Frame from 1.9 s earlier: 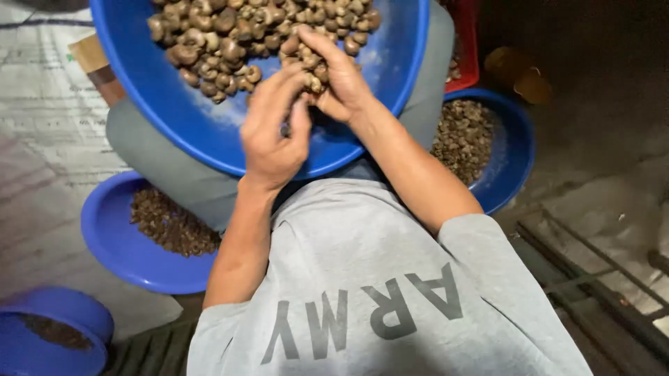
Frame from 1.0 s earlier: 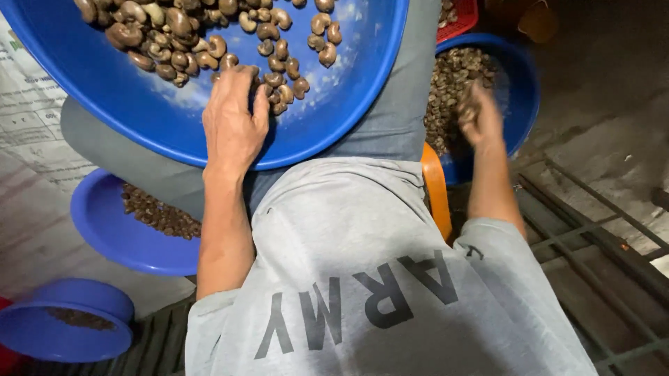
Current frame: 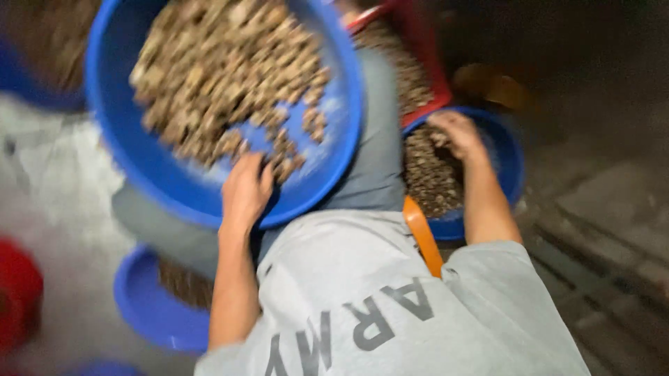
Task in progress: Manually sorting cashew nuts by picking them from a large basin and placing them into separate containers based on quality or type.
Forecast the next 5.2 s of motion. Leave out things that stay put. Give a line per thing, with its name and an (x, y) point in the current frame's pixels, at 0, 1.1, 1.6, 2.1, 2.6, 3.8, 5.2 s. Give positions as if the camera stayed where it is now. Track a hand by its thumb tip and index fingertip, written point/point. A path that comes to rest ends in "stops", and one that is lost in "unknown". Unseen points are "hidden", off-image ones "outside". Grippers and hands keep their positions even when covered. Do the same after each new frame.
left hand: (270, 166)/(267, 162) (219, 172)/(211, 160) (234, 186)/(223, 167) (264, 185)/(256, 165) (270, 180)/(272, 180) (267, 142)/(270, 136) (221, 175)/(233, 169)
right hand: (431, 119)/(437, 118) (330, 122)/(353, 102) (320, 124)/(339, 90) (304, 141)/(300, 121) (292, 153)/(276, 139) (299, 125)/(290, 115) (287, 126)/(293, 124)

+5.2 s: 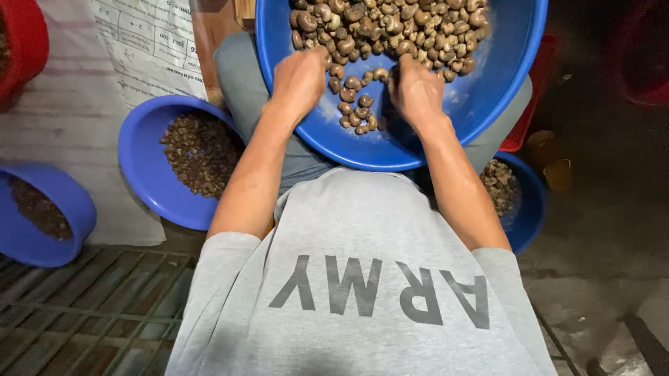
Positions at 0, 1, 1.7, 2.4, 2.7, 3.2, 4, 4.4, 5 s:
left hand: (306, 68)/(320, 72) (321, 97)/(322, 97) (335, 112)/(349, 108) (343, 114)/(341, 117) (361, 119)/(355, 118) (371, 77)/(367, 77) (371, 84)/(376, 82) (380, 64)/(401, 34) (383, 85)/(385, 73)
right hand: (396, 71)/(405, 73) (407, 46)/(406, 44) (395, 74)/(399, 68) (385, 72)/(386, 57) (374, 74)/(378, 66) (450, 52)/(441, 36) (429, 65)/(430, 37) (416, 77)/(415, 62) (415, 69)/(420, 49)

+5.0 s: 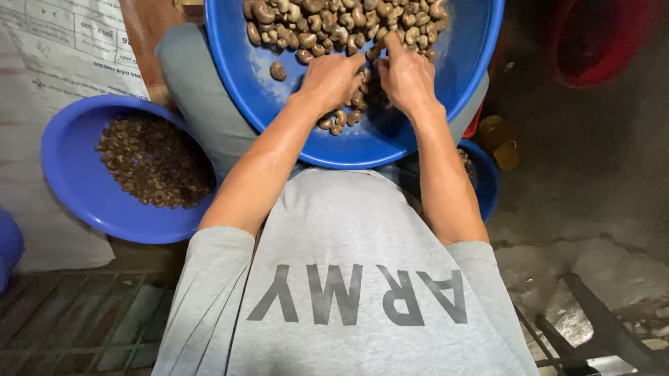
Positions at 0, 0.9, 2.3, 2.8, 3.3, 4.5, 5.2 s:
handful of cashew nuts: hidden (420, 67) (443, 60) (417, 67) (398, 72) (504, 126) (463, 200)
left hand: (354, 81)/(355, 69) (355, 49)/(372, 41) (364, 48)/(355, 67) (372, 48)/(375, 47) (359, 17)/(363, 28) (375, 80)/(379, 67) (412, 75)/(425, 57)
right hand: (386, 65)/(390, 45) (422, 40)/(416, 42) (470, 37)/(439, 31) (416, 56)/(427, 40) (389, 53)/(391, 56) (531, 105)/(512, 106) (477, 198)/(469, 189)

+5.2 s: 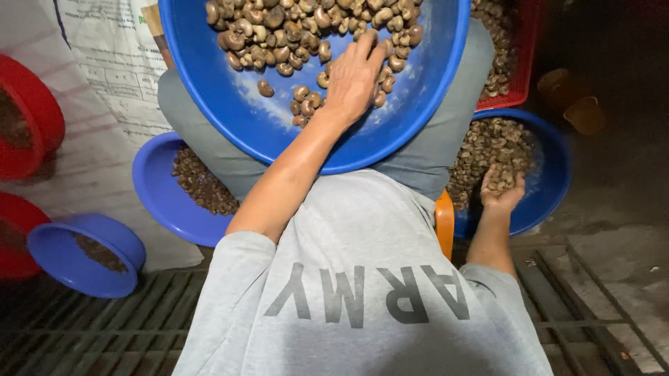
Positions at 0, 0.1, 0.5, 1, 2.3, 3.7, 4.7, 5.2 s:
handful of cashew nuts: hidden hidden hidden hidden hidden (401, 27) (380, 47) (371, 55)
left hand: (377, 66)/(384, 43) (366, 61)/(378, 49) (367, 59)/(372, 36) (345, 68)/(342, 64) (347, 62)/(337, 57) (346, 56)/(347, 35) (319, 27)/(325, 39) (337, 49)/(330, 18)
right hand: (520, 174)/(510, 165) (521, 176)/(510, 167) (495, 127)/(515, 118) (369, 76)/(368, 52) (398, 29)/(390, 10) (422, 21)/(409, 8) (390, 49)/(386, 31) (363, 29)/(370, 36)

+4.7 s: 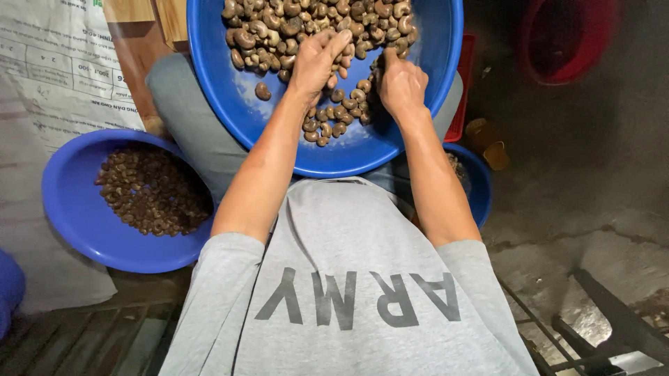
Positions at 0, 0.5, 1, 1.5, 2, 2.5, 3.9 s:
handful of cashew nuts: (398, 66) (385, 72) (395, 63) (387, 68) (379, 72) (385, 68) hidden
left hand: (349, 36)/(348, 49) (344, 63)/(342, 35) (345, 77)/(344, 64) (293, 65)/(287, 56) (301, 83)/(300, 82) (310, 83)/(306, 83) (298, 65)/(301, 64)
right hand: (393, 72)/(391, 56) (384, 48)/(386, 56) (403, 26)/(394, 55) (371, 77)/(371, 57) (377, 49)/(376, 51) (384, 36)/(383, 43) (335, 91)/(340, 87)

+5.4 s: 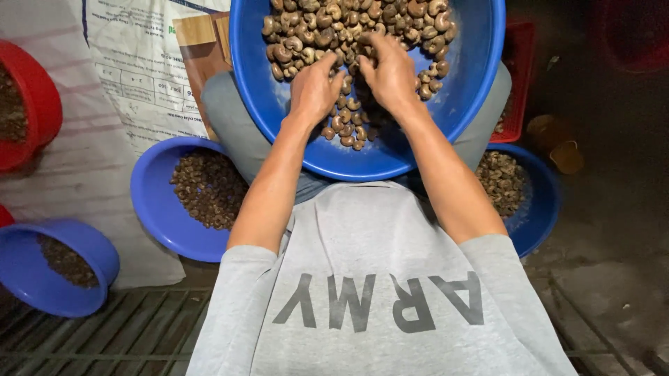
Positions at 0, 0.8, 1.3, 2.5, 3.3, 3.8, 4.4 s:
handful of cashew nuts: hidden hidden (372, 70) (389, 73) (513, 185) (499, 207) hidden
left hand: (342, 77)/(339, 63) (341, 76)/(336, 75) (343, 60)/(344, 55) (374, 84)/(368, 44) (370, 70)/(372, 58) (437, 91)/(451, 69) (427, 75)/(432, 55)
right hand: (365, 60)/(367, 36) (365, 68)/(372, 63) (360, 79)/(376, 64) (411, 44)/(390, 54) (533, 178)/(519, 170) (517, 206)/(503, 204) (543, 117)/(556, 102)

